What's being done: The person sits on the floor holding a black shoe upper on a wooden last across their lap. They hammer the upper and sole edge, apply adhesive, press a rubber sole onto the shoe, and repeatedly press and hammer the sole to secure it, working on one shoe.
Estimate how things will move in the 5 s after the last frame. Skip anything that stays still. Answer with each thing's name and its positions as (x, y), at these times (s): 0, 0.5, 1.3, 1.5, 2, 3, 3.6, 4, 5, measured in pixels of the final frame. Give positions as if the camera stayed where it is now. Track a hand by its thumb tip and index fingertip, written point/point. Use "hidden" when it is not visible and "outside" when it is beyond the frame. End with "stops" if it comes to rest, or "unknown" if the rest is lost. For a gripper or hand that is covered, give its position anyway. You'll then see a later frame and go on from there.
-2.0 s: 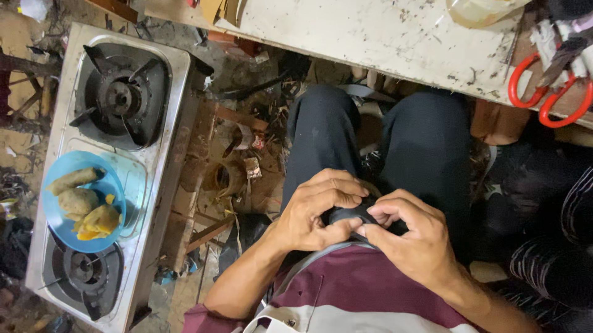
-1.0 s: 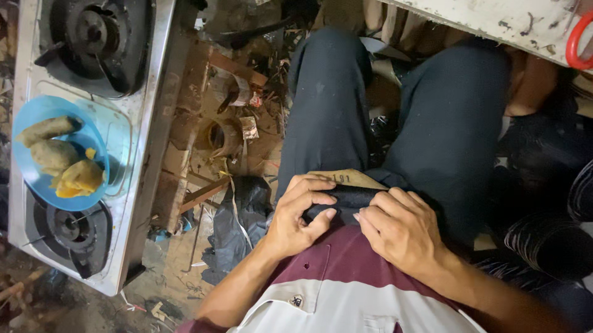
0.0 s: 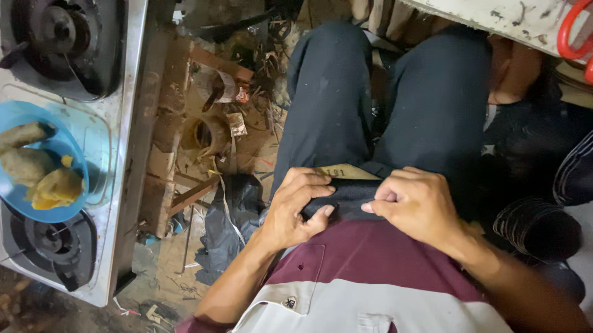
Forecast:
black shoe on a wooden last: (347, 194) (372, 202) (381, 194) (377, 199) (388, 199) (382, 211) (379, 216) (368, 154) (385, 156)
left hand: (330, 210)/(331, 191) (351, 220)/(376, 179) (357, 211)/(380, 177) (351, 214)/(380, 177) (385, 213)/(396, 173) (370, 232)/(387, 196) (365, 237)/(381, 204) (351, 137)/(363, 101) (364, 163)/(355, 107)
right hand: (366, 205)/(384, 201) (385, 221)/(391, 201) (376, 201)/(393, 183) (389, 211)/(403, 186) (396, 208)/(406, 206) (379, 227)/(395, 206) (395, 231)/(401, 210) (418, 194)/(387, 147) (397, 191)/(393, 157)

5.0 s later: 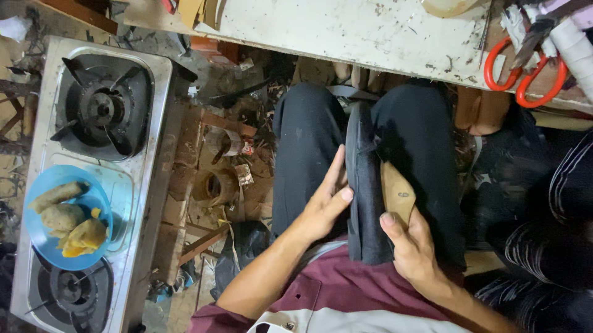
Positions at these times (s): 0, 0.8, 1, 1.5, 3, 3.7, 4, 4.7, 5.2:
black shoe on a wooden last: (372, 187) (389, 220) (377, 184) (380, 188) (388, 201) (363, 210) (362, 210) (367, 214) (370, 214)
metal hammer with white wrapped handle: (567, 42) (567, 42) (567, 42) (567, 42) (567, 42) (557, 34) (561, 120) (441, 224) (449, 203)
left hand: (352, 194)/(340, 148) (366, 253)/(374, 174) (370, 225)/(345, 158) (378, 227)/(347, 163) (356, 220)/(351, 158) (343, 141)/(353, 130) (360, 140)/(365, 135) (375, 149)/(369, 136) (386, 155)/(369, 137)
right hand: (388, 218)/(382, 188) (411, 167)/(398, 161) (424, 192)/(422, 155) (401, 197)/(426, 155) (431, 197)/(435, 156) (550, 49)/(573, 18) (557, 86)/(539, 79) (411, 216)/(410, 201) (420, 199)/(414, 191)

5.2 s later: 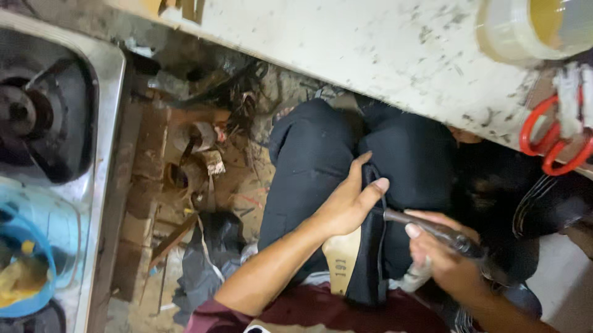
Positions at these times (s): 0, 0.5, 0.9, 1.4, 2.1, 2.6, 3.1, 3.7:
black shoe on a wooden last: (361, 240) (360, 243) (362, 242) (362, 244) (393, 262) (400, 312) (410, 258) (365, 190)
metal hammer with white wrapped handle: (440, 237) (449, 221) (450, 209) (449, 188) (480, 301) (502, 312) (500, 301) (419, 316)
left hand: (387, 184)/(365, 151) (400, 230)/(364, 159) (397, 226)/(362, 163) (398, 231)/(365, 166) (409, 290)/(412, 239) (399, 332)/(437, 290) outside/(413, 281) (351, 190)/(369, 188)
right hand: (413, 228)/(406, 216) (417, 221)/(408, 210) (408, 209)/(402, 196) (409, 196)/(403, 191) (438, 283)/(440, 253) (456, 312)/(445, 281) (451, 290)/(463, 246) (387, 292)/(396, 278)

